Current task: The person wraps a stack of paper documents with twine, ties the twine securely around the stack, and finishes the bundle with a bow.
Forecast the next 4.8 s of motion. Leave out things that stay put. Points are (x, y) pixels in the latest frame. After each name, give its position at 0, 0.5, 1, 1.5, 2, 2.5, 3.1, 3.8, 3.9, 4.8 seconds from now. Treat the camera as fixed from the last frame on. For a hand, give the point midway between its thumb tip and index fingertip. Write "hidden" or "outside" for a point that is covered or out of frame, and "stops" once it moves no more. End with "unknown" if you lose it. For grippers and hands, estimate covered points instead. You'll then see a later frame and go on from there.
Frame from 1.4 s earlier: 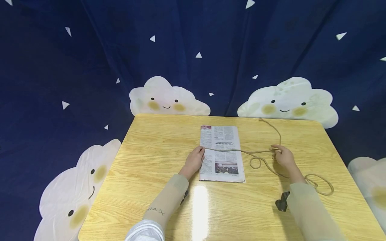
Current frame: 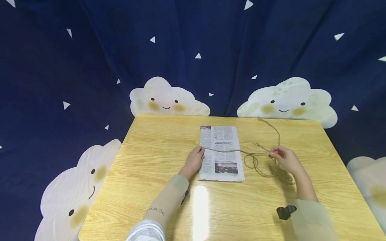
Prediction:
length of brown twine: (232, 151) (231, 151) (229, 152) (224, 157) (223, 158) (224, 157) (219, 155) (231, 153) (231, 153) (227, 158)
left hand: (206, 151) (206, 151) (205, 151) (206, 151) (206, 152) (207, 151) (207, 152) (212, 156) (215, 157) (192, 156)
right hand: (271, 152) (244, 140) (238, 144) (227, 149) (224, 152) (227, 149) (222, 150) (273, 152) unknown

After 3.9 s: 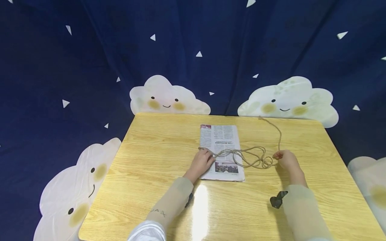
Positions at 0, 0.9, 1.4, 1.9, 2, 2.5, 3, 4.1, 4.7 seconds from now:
length of brown twine: (231, 152) (228, 158) (227, 155) (225, 154) (225, 154) (223, 156) (222, 154) stops
left hand: (215, 156) (192, 155) (168, 154) (164, 152) (172, 150) (200, 152) (187, 148) (187, 148) (192, 150)

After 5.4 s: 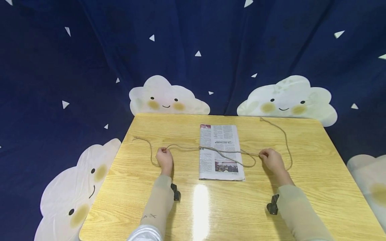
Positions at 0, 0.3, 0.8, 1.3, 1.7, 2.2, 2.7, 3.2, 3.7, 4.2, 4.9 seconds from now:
left hand: (169, 149) (183, 144) (205, 151) (196, 147) (182, 146) (179, 148) (200, 150) (193, 149) (186, 149) (189, 151) (210, 174)
right hand: (262, 155) (258, 155) (249, 157) (253, 152) (254, 153) (253, 154) (247, 155) (252, 151) (251, 150) (250, 148) (238, 142)

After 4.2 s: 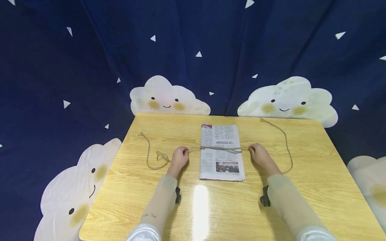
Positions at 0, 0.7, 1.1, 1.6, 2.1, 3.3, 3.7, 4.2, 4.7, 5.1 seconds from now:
left hand: (190, 151) (210, 174) (206, 173) (196, 156) (195, 150) (194, 155) (194, 151) (193, 149) stops
right hand: (250, 149) (239, 143) (239, 146) (240, 159) (238, 164) (251, 157) (251, 164) (257, 155) (256, 157) (256, 157)

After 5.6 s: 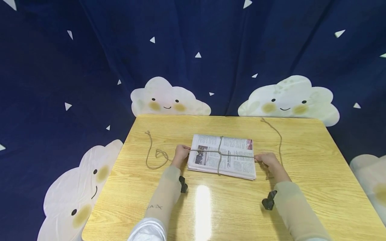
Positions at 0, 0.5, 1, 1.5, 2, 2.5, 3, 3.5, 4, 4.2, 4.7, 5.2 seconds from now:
stack of folded newspapers: (222, 156) (223, 157) (224, 157) (224, 159) (225, 159) (228, 158) (228, 159) (227, 161) (230, 148) (230, 142) (227, 151) (224, 156)
length of brown twine: (220, 153) (221, 154) (222, 154) (222, 155) (222, 156) (222, 157) (223, 157) (224, 158) (226, 149) (226, 146) (226, 151) (224, 156)
right hand: (256, 157) (256, 158) (257, 156) (259, 158) (258, 157) (255, 158) (257, 158) (259, 158) (264, 150) (265, 146) (263, 149) (259, 158)

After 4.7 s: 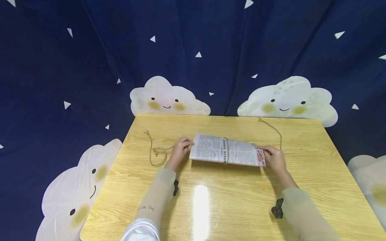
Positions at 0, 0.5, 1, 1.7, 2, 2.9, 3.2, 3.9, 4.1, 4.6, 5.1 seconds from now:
stack of folded newspapers: (227, 151) (223, 156) stops
length of brown twine: (226, 151) (224, 156) (224, 156) (224, 156) (224, 156) (223, 155) (223, 156) stops
left hand: (193, 144) (193, 152) (198, 154) (188, 152) (182, 148) (222, 155) (220, 159) (191, 146) (193, 145) (201, 151) (201, 157)
right hand: (263, 149) (258, 158) (254, 161) stops

